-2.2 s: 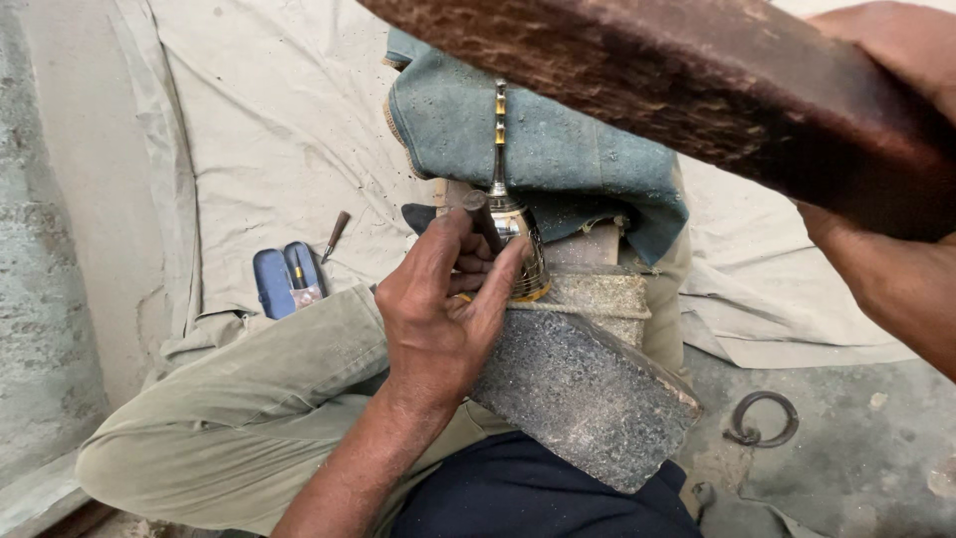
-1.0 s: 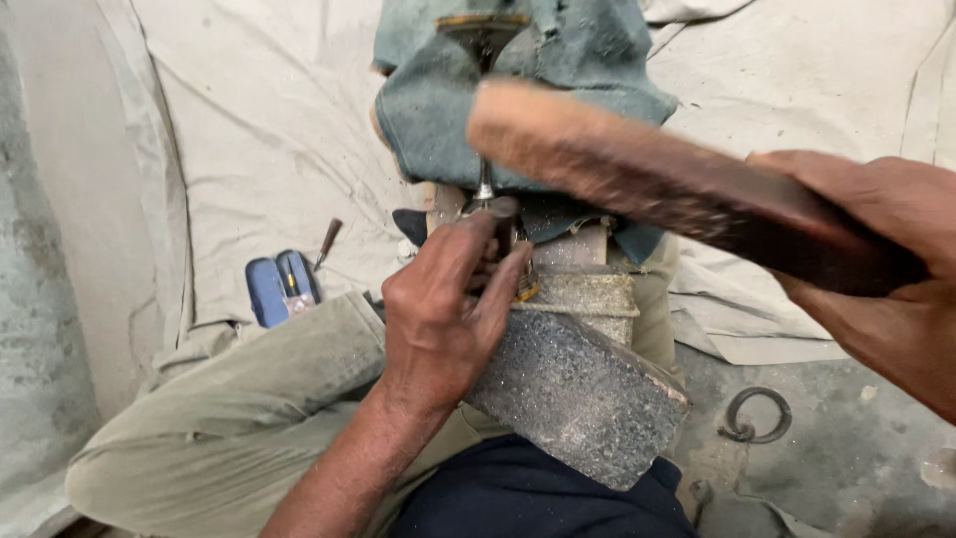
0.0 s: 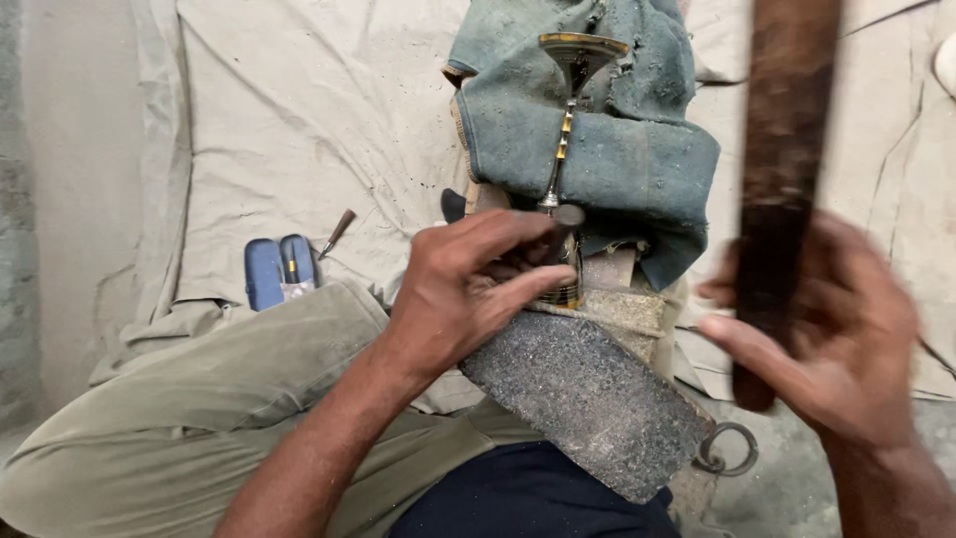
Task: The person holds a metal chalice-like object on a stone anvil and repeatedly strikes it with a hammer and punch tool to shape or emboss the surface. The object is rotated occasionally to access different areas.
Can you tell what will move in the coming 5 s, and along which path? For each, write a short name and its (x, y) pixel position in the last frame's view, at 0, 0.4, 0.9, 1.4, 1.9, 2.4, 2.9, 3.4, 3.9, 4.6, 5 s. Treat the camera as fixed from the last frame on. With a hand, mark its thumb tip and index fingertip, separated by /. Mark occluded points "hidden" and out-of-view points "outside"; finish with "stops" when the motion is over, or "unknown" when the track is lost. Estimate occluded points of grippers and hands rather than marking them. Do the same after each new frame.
dark wooden mallet stick: (781, 179) (848, 270) (814, 239) (674, 202) (847, 130) (780, 219) (604, 197) (581, 195) (681, 204) (806, 336) (790, 357)
metal punch chisel: (553, 239) (630, 253) (624, 257) (552, 241) (587, 227) (493, 233) (479, 288) (477, 288) (462, 235) (649, 276) (649, 298)
black and gold metal goblet: (553, 185) (553, 185) (553, 185) (553, 185) (553, 185) (553, 185) (551, 195) (547, 209) (549, 176) stops
left hand: (559, 280)/(554, 227) (597, 286)/(636, 235) (595, 283)/(617, 240) (565, 261)/(551, 222) (584, 262)/(577, 210) (511, 259)/(503, 209) (489, 306)/(483, 271) (490, 309)/(486, 272) (479, 272)/(475, 238) (598, 298)/(652, 257) (636, 269)/(659, 280)
right hand: (717, 318)/(761, 242) (735, 336)/(752, 315) (776, 303)/(779, 275) (784, 240)/(775, 181) (776, 255)/(782, 207) (697, 308)/(717, 282) (617, 303)/(591, 242) (606, 299)/(586, 254) (640, 300)/(657, 270) (709, 364)/(731, 359) (709, 339)/(738, 340)

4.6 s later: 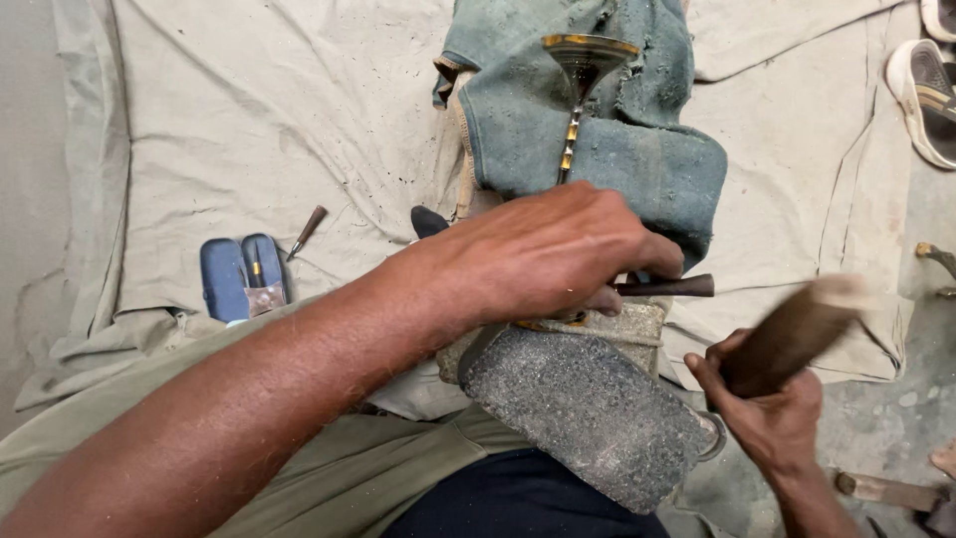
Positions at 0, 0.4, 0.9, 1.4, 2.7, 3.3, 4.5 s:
dark wooden mallet stick: (789, 338) (775, 359) (832, 360) (857, 317) (752, 218) (770, 348) (768, 340)
metal punch chisel: (657, 288) (661, 313) (653, 310) (600, 238) (620, 250) (653, 313) (654, 293)
left hand: (605, 311)/(660, 269) (649, 284)/(669, 294) (622, 281)/(668, 292) (606, 277)/(634, 221) (603, 285)/(608, 237) (632, 292)/(657, 288) (619, 302)/(664, 278)
right hand: (696, 365)/(717, 359) (698, 341)/(725, 341) (721, 344)/(743, 335) (745, 337)/(765, 327) (784, 282)/(799, 244) (715, 341)/(742, 335) (698, 336)/(722, 329)

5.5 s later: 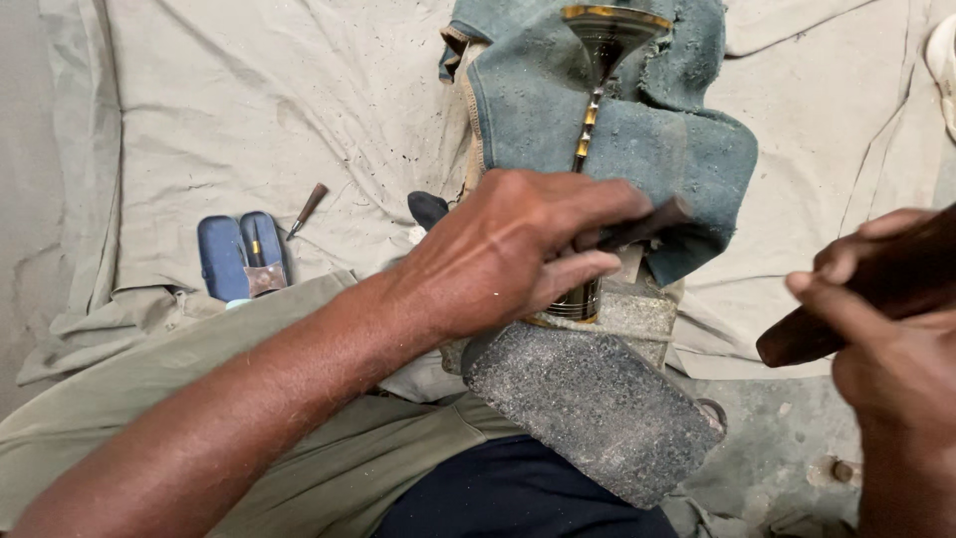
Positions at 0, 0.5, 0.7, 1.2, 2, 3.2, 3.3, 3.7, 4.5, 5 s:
dark wooden mallet stick: (881, 284) (944, 100) (758, 64) (794, 61) (798, 332) (845, 262) (828, 212) (826, 116) (765, 52) (746, 180)
metal punch chisel: (635, 229) (524, 221) (529, 225) (598, 214) (665, 283) (666, 251) (657, 242) (614, 198) (553, 196) (641, 208)
left hand: (628, 261)/(644, 217) (564, 249)/(536, 232) (570, 254)/(533, 232) (604, 263)/(590, 199) (622, 300)/(671, 262) (636, 282)/(683, 234) (621, 278)/(661, 231) (604, 246)/(615, 177) (582, 226)/(547, 204) (623, 253)/(635, 195)
right hand: (795, 284)/(860, 250) (824, 193)/(847, 164) (853, 156)/(867, 98) (808, 185)/(806, 132) (734, 331)/(759, 324) (749, 296)/(776, 273) (763, 288)/(789, 263) (795, 244)/(802, 194) (794, 164)/(774, 124) (783, 258)/(797, 219)

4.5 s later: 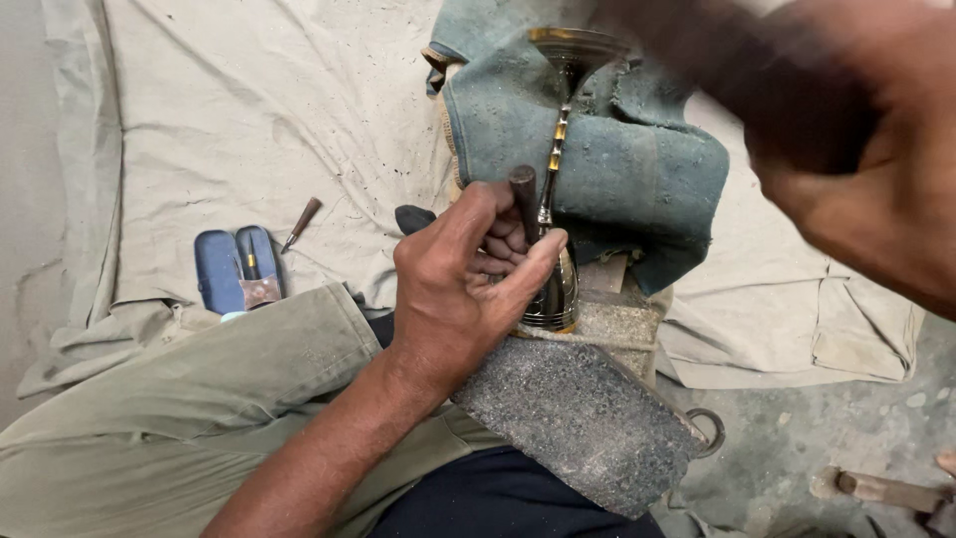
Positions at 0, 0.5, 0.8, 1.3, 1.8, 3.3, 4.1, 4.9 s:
dark wooden mallet stick: (732, 67) (725, 190) (796, 278) (832, 215) (775, 56) (880, 293) (633, 210) (552, 248)
metal punch chisel: (527, 209) (614, 219) (635, 255) (577, 191) (560, 195) (521, 251) (496, 276) (495, 298)
left hand: (557, 238)/(522, 217) (599, 264)/(608, 207) (602, 289)/(634, 242) (572, 245)/(583, 175) (560, 237)/(558, 190) (549, 286)/(524, 248) (540, 286)/(500, 267) (540, 283)/(502, 269)
right hand: (766, 175)/(744, 136) (764, 267)/(776, 228) (738, 317)/(764, 295) (741, 300)/(771, 272) (749, 167)/(759, 103) (802, 299)/(824, 260) (792, 250)/(762, 175) (714, 228)/(652, 130)

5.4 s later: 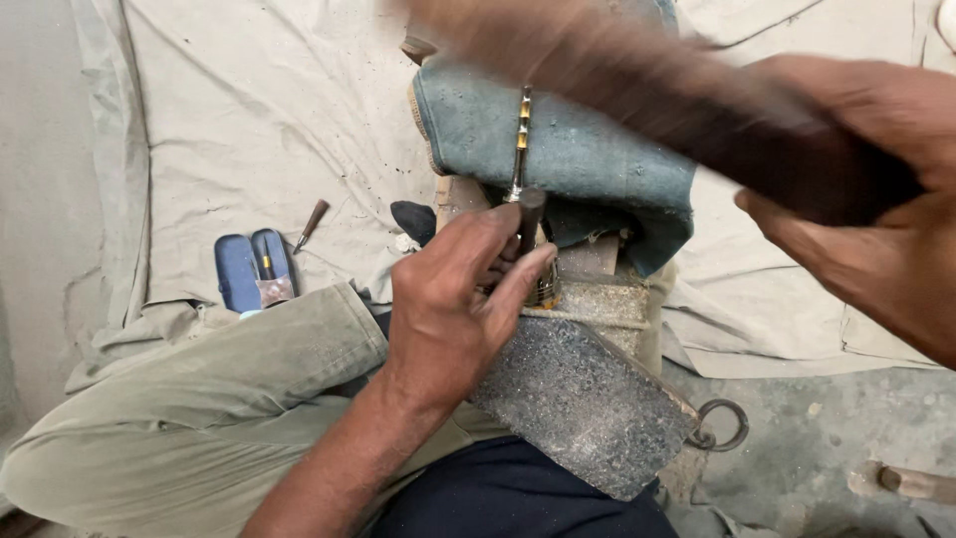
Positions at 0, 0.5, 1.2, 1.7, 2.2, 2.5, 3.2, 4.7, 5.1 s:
dark wooden mallet stick: (672, 97) (859, 205) (783, 351) (788, 255) (739, 311) (788, 308) (756, 189) (680, 157) (837, 222)
metal punch chisel: (527, 227) (602, 232) (625, 309) (625, 240) (629, 265) (629, 277) (593, 222) (566, 203) (622, 229)
left hand: (550, 254)/(523, 212) (577, 272)/(584, 228) (594, 277)/(609, 292) (592, 281)/(634, 228) (586, 254)/(636, 247) (591, 260)/(624, 260) (571, 262)/(588, 206) (570, 244)/(559, 190) (584, 261)/(611, 222)
right hand: (747, 205)/(740, 110) (745, 297)/(773, 273) (688, 317)/(706, 318) (709, 319)/(741, 291) (673, 333)/(694, 331) (692, 315)/(715, 315) (719, 273)/(746, 248) (767, 211)/(756, 143) (725, 298)/(739, 278)

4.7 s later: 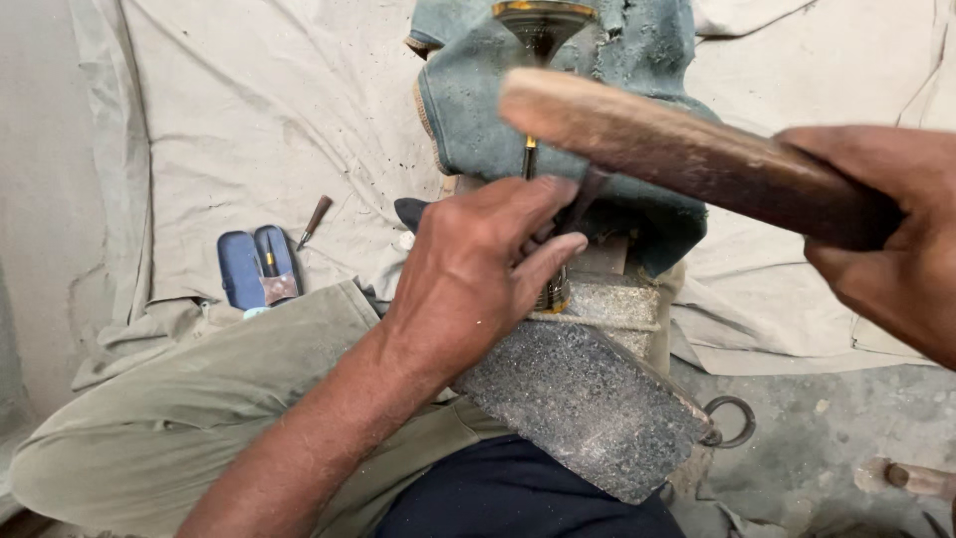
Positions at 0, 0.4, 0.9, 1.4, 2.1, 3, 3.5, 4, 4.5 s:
dark wooden mallet stick: (695, 157) (855, 223) (739, 293) (756, 319) (840, 340) (765, 206) (713, 66) (582, 158) (911, 68)
metal punch chisel: (577, 206) (632, 231) (647, 282) (640, 307) (591, 226) (558, 187) (523, 197) (492, 226) (494, 198)
left hand: (580, 249)/(569, 193) (594, 264)/(621, 224) (617, 258)/(629, 262) (615, 269)/(641, 285) (597, 270)/(635, 214) (554, 243)/(555, 174) (542, 233)/(517, 178) (527, 236)/(495, 223) (537, 221)/(495, 212)
right hand: (785, 213)/(775, 143) (736, 299)/(751, 279) (694, 321)/(713, 315) (724, 327)/(745, 329) (727, 319)/(766, 319) (692, 292)/(712, 283) (750, 180)/(721, 98) (737, 182)/(659, 64) (755, 154)/(784, 134)

